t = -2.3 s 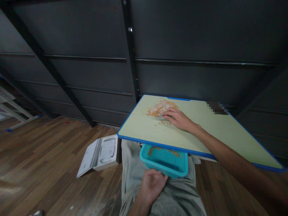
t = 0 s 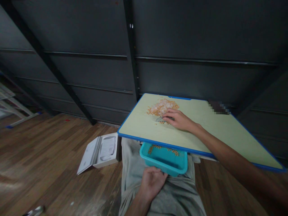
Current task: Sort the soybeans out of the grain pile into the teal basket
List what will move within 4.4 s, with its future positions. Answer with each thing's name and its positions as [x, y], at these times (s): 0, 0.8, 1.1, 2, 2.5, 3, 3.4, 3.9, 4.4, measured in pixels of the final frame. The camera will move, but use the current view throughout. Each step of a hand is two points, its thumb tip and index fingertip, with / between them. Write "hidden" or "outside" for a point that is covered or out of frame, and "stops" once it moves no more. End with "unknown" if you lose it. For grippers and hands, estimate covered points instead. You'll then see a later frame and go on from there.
clear plastic protractor: [161, 119] [158, 124] [160, 120] [163, 130] [161, 137] [169, 113] [169, 124] [172, 139] [166, 128]
left hand: [160, 172]/[159, 156] [159, 172]/[158, 157] [159, 173]/[158, 157] [159, 173]/[157, 162] [159, 173]/[156, 164] [159, 172]/[157, 162] [161, 173]/[159, 160] [162, 175]/[159, 164] [161, 174]/[160, 159]
right hand: [165, 119]/[161, 119] [162, 124]/[158, 125] [164, 120]/[161, 121] [163, 129]/[162, 129] [161, 137]/[158, 135] [169, 113]/[168, 114] [168, 121]/[169, 123] [172, 138]/[173, 138] [166, 127]/[166, 128]

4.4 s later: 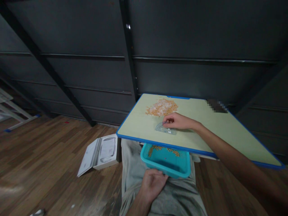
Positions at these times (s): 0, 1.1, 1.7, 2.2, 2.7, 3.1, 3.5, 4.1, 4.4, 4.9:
clear plastic protractor: [165, 128] [154, 116] [158, 113] [161, 111] [160, 111] [159, 112] [159, 112] [157, 113] stops
right hand: [164, 127]/[165, 128] [156, 117]/[153, 117] [160, 113]/[157, 113] [164, 110]/[159, 107] [163, 111]/[159, 108] [163, 111]/[159, 109] [162, 112]/[159, 110] [160, 113]/[157, 111] stops

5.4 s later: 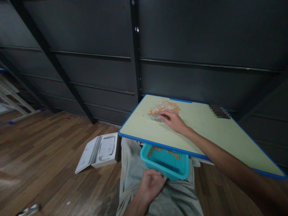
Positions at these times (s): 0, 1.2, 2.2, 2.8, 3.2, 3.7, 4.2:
teal plastic basket: [165, 161] [155, 157] [151, 155] [151, 156] [152, 155] [153, 157] [148, 159]
clear plastic protractor: [158, 118] [154, 130] [145, 132] [149, 132] [153, 119] [141, 108] [143, 106]
left hand: [159, 176]/[159, 162] [152, 169]/[153, 159] [147, 168]/[151, 153] [147, 168]/[151, 152] [148, 168]/[151, 155] [148, 171]/[154, 151] [141, 175]/[147, 155]
right hand: [161, 117]/[158, 115] [158, 129]/[156, 127] [147, 131]/[145, 128] [151, 132]/[150, 129] [157, 118]/[155, 117] [144, 106]/[141, 106] [146, 104]/[145, 105]

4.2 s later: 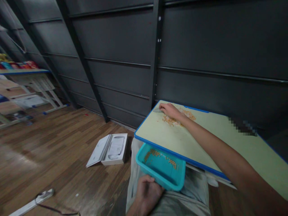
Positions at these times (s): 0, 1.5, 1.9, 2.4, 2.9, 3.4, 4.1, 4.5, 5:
teal plastic basket: [161, 166] [151, 159] [157, 161] [167, 164] [177, 168] [174, 168] stops
clear plastic protractor: [158, 110] [150, 131] [155, 139] [164, 146] [174, 136] [174, 124] [175, 132] [174, 141] [175, 146]
left hand: [154, 181]/[160, 161] [145, 175]/[147, 161] [152, 177]/[155, 158] [163, 181]/[164, 158] [172, 184]/[174, 163] [170, 184]/[170, 162] stops
right hand: [161, 109]/[160, 110] [156, 130]/[151, 130] [161, 137]/[156, 137] [169, 148]/[162, 146] [182, 138]/[175, 135] [179, 124]/[174, 121] [181, 134]/[176, 132] [181, 143]/[176, 141] [181, 147]/[176, 146]

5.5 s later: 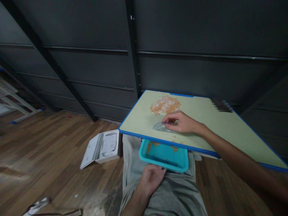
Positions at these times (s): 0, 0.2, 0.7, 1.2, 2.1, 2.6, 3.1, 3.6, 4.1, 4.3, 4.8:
clear plastic protractor: [161, 127] [168, 129] [170, 136] [169, 108] [172, 107] [171, 108] [168, 108] [167, 109] [165, 112] stops
left hand: [160, 170]/[160, 152] [164, 172]/[163, 155] [165, 172]/[166, 154] [162, 171]/[159, 158] [160, 169]/[159, 154] [160, 169]/[159, 154] [160, 169]/[159, 153] [160, 169]/[159, 155] [160, 168]/[160, 150] stops
right hand: [167, 127]/[163, 127] [172, 129]/[171, 129] [173, 136]/[172, 135] [173, 107]/[169, 105] [177, 105]/[173, 105] [175, 106]/[172, 107] [173, 108]/[169, 108] [171, 109]/[168, 109] stops

